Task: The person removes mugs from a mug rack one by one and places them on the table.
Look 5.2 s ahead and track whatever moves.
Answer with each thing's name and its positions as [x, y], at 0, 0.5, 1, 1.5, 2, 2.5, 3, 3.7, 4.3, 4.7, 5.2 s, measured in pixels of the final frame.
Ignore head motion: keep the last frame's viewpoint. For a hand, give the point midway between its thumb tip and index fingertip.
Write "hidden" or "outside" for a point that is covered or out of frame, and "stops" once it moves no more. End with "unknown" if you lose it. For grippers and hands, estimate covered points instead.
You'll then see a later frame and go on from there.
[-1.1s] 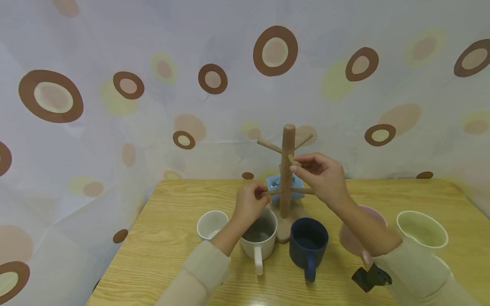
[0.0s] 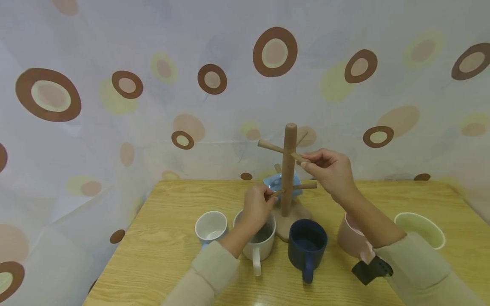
wooden mug rack: [288, 181] [290, 178] [294, 177] stops
left hand: [280, 195] [289, 199] [298, 198] [303, 201] [304, 194] [307, 197] [284, 190] [271, 180] [271, 179] [269, 177] [274, 177]

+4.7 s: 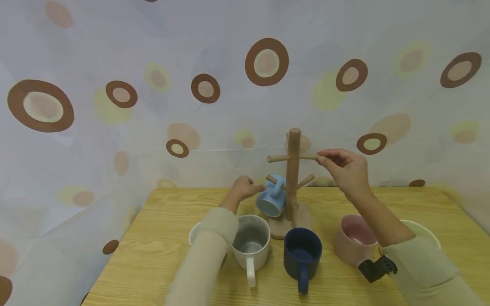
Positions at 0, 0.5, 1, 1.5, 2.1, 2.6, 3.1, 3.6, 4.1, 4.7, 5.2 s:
light blue mug with white interior: [272, 197] [271, 196] [272, 195] [272, 196] [271, 197] [268, 193] [257, 187] [247, 183] [240, 176] [232, 175] [231, 175]
left hand: [264, 184] [268, 184] [272, 185] [274, 193] [275, 194] [271, 192] [260, 185] [252, 181] [244, 176] [235, 173] [234, 175]

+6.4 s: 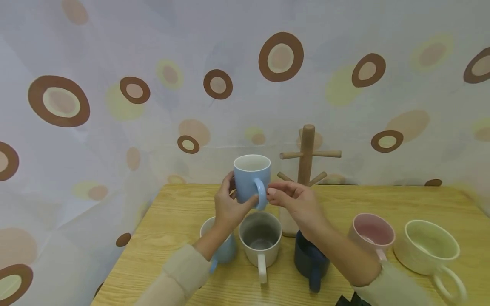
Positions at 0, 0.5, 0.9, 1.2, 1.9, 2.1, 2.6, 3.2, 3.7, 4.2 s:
light blue mug with white interior: [252, 179] [256, 180] [258, 181] [258, 183] [266, 185] [270, 187] [287, 196] [313, 209] [338, 223] hidden
left hand: [253, 181] [256, 184] [258, 183] [260, 184] [267, 187] [270, 188] [264, 184] [282, 191] [292, 179] unknown
right hand: [273, 187] [265, 193] [269, 193] [271, 195] [277, 197] [281, 197] [301, 205] [330, 222] [361, 240] unknown

